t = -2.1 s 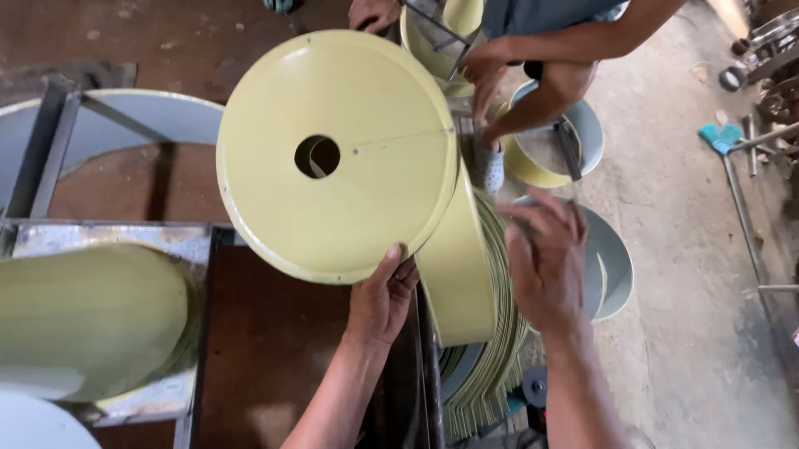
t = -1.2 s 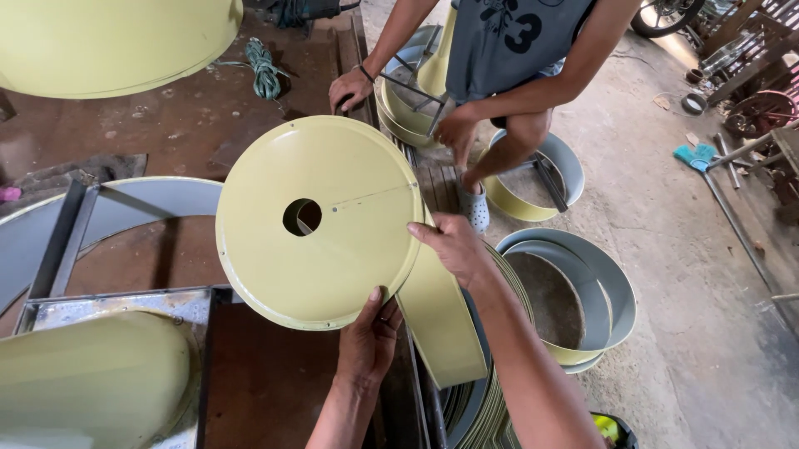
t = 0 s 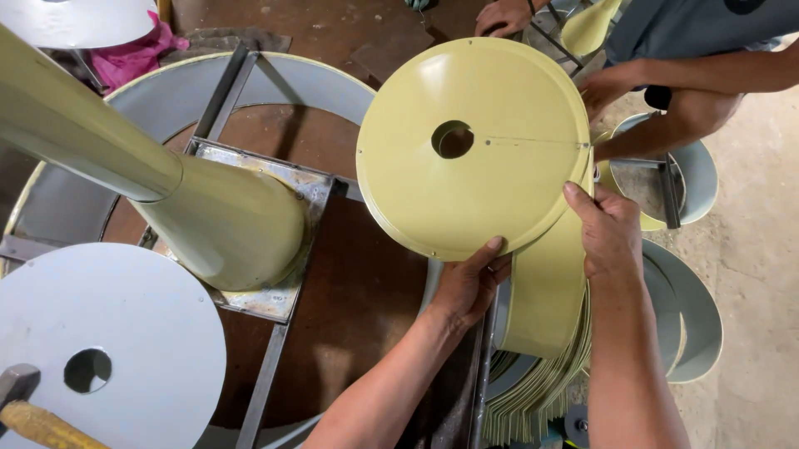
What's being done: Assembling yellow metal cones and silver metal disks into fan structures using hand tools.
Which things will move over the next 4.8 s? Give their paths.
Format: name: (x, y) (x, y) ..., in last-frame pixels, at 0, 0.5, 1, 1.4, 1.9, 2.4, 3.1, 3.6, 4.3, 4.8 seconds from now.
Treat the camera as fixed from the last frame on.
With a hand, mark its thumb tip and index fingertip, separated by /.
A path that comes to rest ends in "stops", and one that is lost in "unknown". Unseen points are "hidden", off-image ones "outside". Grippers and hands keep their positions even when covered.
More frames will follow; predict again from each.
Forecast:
yellow metal cone with center hole: (472, 147) (469, 152) (483, 162) (493, 154) (518, 162) (519, 160) (457, 74) (490, 37) (452, 74) (437, 96)
curved yellow and gray metal strip: (549, 284) (549, 287) (571, 278) (691, 309) (701, 318) (622, 340) (566, 296) (564, 296) (561, 293) (583, 308)
left hand: (498, 240)/(497, 224) (490, 248)/(491, 242) (510, 243)/(504, 222) (511, 234)/(507, 212) (529, 245)/(519, 220) (523, 237)/(523, 219) (483, 112)/(484, 106) (442, 12)/(457, 27) (442, 101)/(444, 107) (415, 146)/(421, 158)
right hand: (572, 188)/(563, 186) (569, 199)/(559, 195) (565, 275)/(562, 263) (730, 287)/(725, 281) (684, 215)/(665, 231) (613, 199)/(606, 215) (543, 319)/(571, 303) (527, 339)/(549, 344) (521, 342)/(544, 341) (571, 339)/(573, 344)

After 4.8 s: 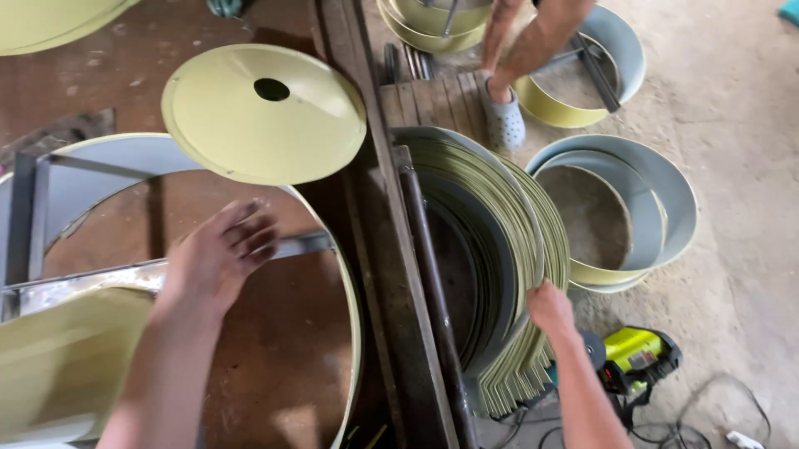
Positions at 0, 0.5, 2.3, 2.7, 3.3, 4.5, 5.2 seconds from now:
curved yellow and gray metal strip: (537, 249) (567, 225) (564, 243) hidden hidden hidden hidden
left hand: (232, 206)/(254, 210) (164, 375)/(185, 362) unknown
right hand: (536, 286)/(542, 288) (565, 267)/(564, 272) (556, 248)/(556, 256) (521, 299)/(536, 301) outside outside outside

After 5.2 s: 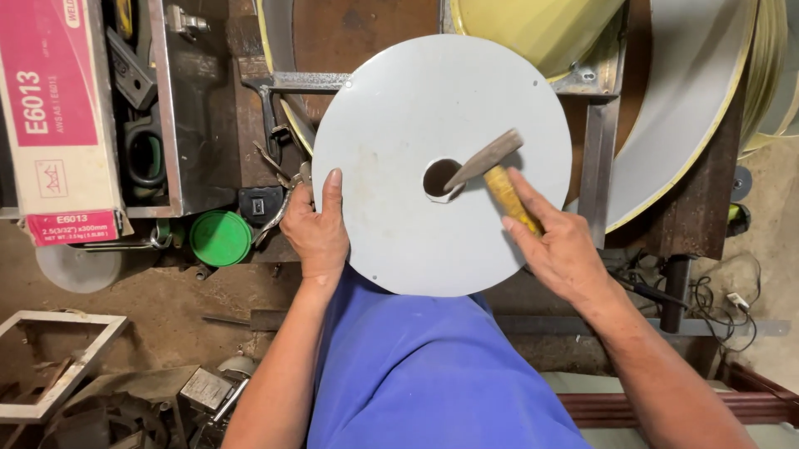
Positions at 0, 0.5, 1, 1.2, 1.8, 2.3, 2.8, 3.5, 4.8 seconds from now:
hammer with yellow handle: (517, 210) (516, 215) (505, 221) (513, 220) (517, 230) (513, 230) (528, 223) (514, 232) (534, 220)
left hand: (337, 174)/(330, 198) (337, 172)/(328, 205) (343, 191)/(340, 210) (343, 173)/(337, 190) (349, 187)/(345, 195) (352, 194)/(349, 201) (347, 172)/(338, 188) (354, 187)/(348, 200) (352, 186)/(343, 217)
right hand: (501, 226)/(507, 173) (497, 228)/(505, 177) (490, 232)/(500, 182) (497, 227)/(507, 178) (503, 230)/(521, 177) (500, 223)/(521, 167) (502, 228)/(518, 178) (499, 228)/(516, 174) (505, 225)/(525, 172)

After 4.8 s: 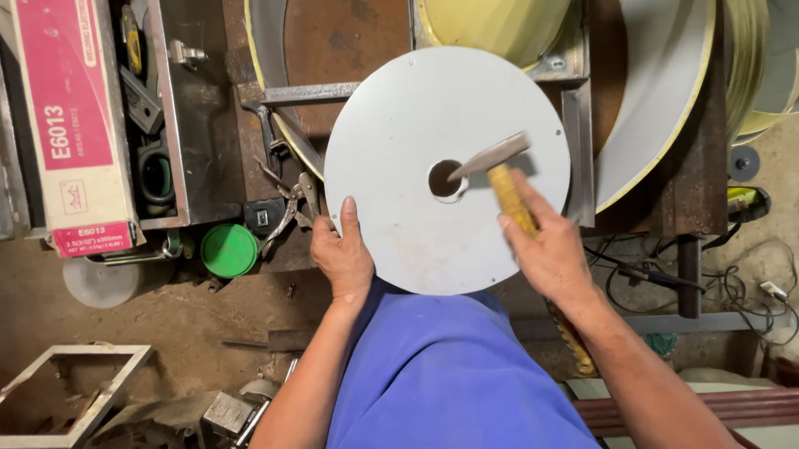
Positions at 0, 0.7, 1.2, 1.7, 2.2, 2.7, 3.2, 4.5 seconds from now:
left hand: (352, 202)/(346, 232) (357, 191)/(345, 216) (354, 193)/(343, 205) (352, 167)/(308, 170) (409, 120)/(346, 70) (399, 134)/(337, 97) (397, 137)/(336, 104) (387, 125)/(334, 112)
right hand: (496, 224)/(510, 174) (495, 224)/(503, 177) (490, 230)/(498, 181) (491, 231)/(493, 183) (492, 209)/(503, 163) (496, 209)/(504, 166) (495, 212)/(500, 167) (503, 201)/(510, 157)

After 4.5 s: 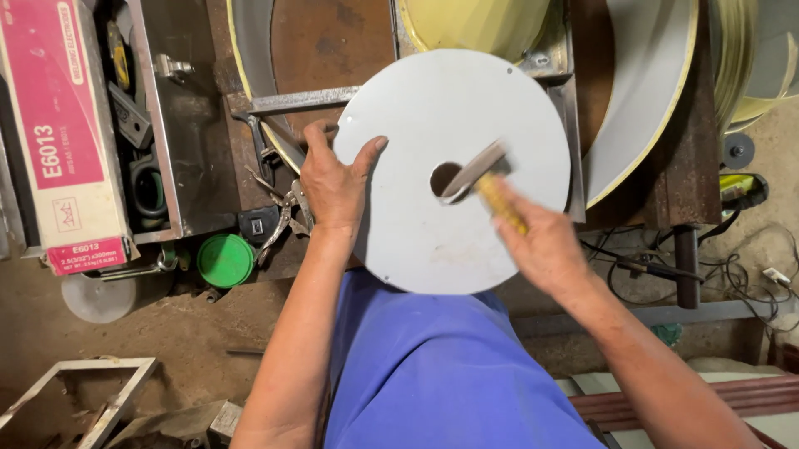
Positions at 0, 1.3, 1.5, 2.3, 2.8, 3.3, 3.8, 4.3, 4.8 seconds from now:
hammer with yellow handle: (514, 220) (515, 221) (529, 210) (515, 221) (507, 236) (508, 238) (542, 213) (517, 235) (522, 235)
left hand: (383, 142)/(329, 129) (375, 164)/(332, 150) (375, 166)/(326, 150) (351, 182)/(315, 182) (355, 209)/(358, 208) (365, 223)/(368, 221) (360, 213)/(365, 216) (371, 221)/(372, 221) (372, 224)/(373, 224)
right hand: (500, 215)/(506, 171) (500, 219)/(509, 175) (501, 222)/(507, 178) (499, 222)/(510, 197) (493, 211)/(489, 202) (493, 209)/(491, 229) (522, 185)/(511, 200) (501, 204)/(496, 223) (503, 205)/(500, 225)

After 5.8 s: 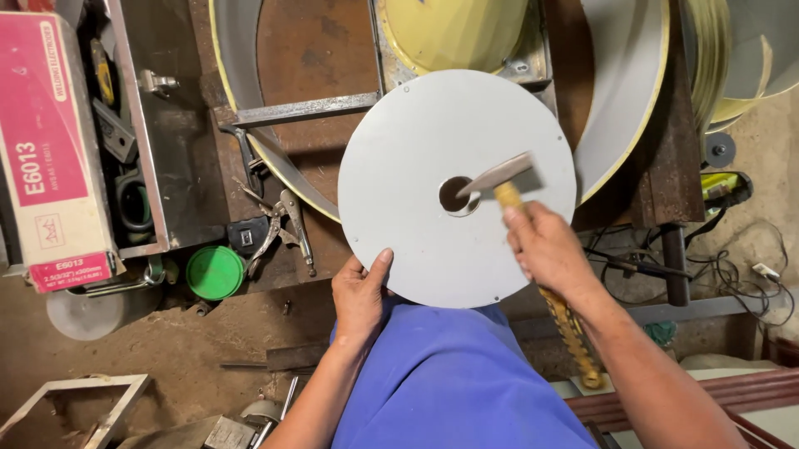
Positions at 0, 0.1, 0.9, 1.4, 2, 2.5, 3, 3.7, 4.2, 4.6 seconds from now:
hammer with yellow handle: (528, 237) (533, 233) (520, 242) (522, 238) (532, 232) (530, 236) (527, 231) (529, 224) (530, 225) (543, 219)
right hand: (506, 211)/(503, 229) (507, 209)/(502, 228) (499, 213)/(497, 235) (502, 207)/(502, 223) (505, 210)/(502, 228) (508, 210)/(504, 230) (507, 207)/(503, 227) (503, 199)/(502, 219) (503, 202)/(499, 222) (516, 190)/(508, 207)

